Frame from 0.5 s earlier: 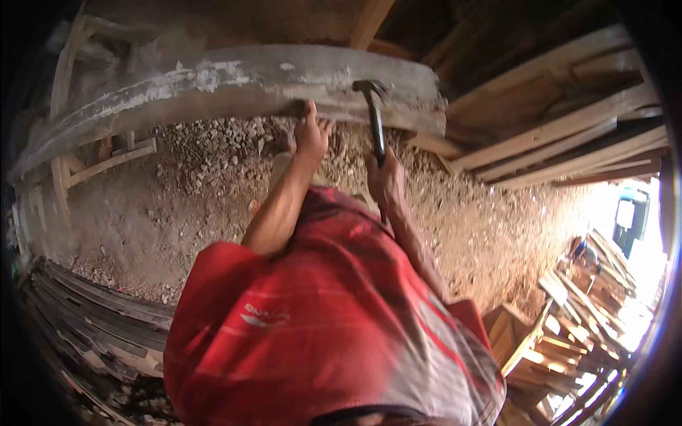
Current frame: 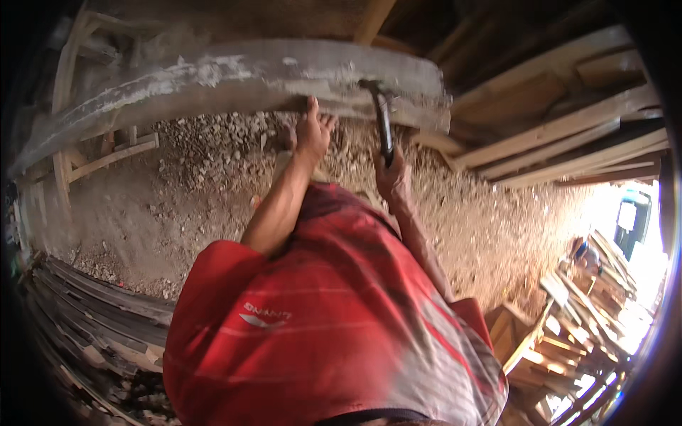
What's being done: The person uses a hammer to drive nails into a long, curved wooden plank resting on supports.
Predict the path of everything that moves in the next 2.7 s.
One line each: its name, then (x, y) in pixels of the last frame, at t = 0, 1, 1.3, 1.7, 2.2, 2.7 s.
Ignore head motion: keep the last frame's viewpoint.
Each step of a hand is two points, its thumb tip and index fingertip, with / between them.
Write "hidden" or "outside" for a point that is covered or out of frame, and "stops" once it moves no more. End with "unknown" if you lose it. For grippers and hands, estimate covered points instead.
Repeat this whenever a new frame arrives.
claw hammer with black handle: (384, 124) (406, 191) (381, 132) (224, 121) (297, 121) (160, 130)
left hand: (310, 98)/(317, 99) (297, 126)/(303, 127) (209, 219)/(215, 219) (207, 280)/(211, 278) (181, 241)/(184, 237) (179, 246)/(184, 245)
right hand: (374, 142)/(383, 144) (399, 214)/(401, 225) (371, 146)/(369, 159) (217, 128)/(223, 138) (293, 118)/(287, 129) (155, 140)/(167, 149)

